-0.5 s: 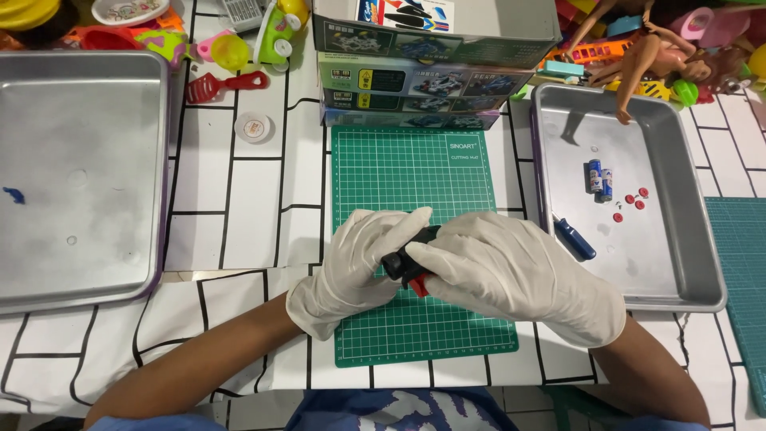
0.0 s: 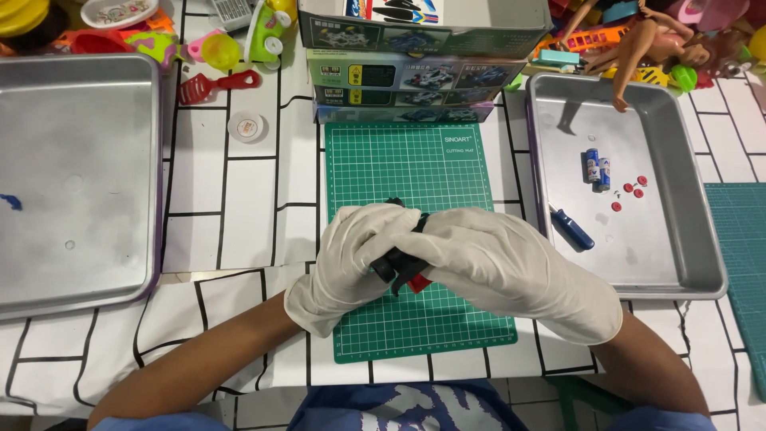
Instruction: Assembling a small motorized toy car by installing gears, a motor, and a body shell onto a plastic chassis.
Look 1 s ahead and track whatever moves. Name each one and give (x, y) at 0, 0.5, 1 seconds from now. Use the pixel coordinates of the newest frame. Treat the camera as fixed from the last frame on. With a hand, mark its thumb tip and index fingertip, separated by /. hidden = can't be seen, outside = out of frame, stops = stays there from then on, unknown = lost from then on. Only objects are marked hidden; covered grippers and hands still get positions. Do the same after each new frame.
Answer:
black and red toy car chassis: (405, 259) (414, 269) (412, 193)
left hand: (413, 237)/(410, 217) (423, 252)/(428, 228) (424, 225)/(396, 189)
right hand: (426, 248)/(401, 232) (442, 259)/(407, 258) (615, 202)/(640, 139)

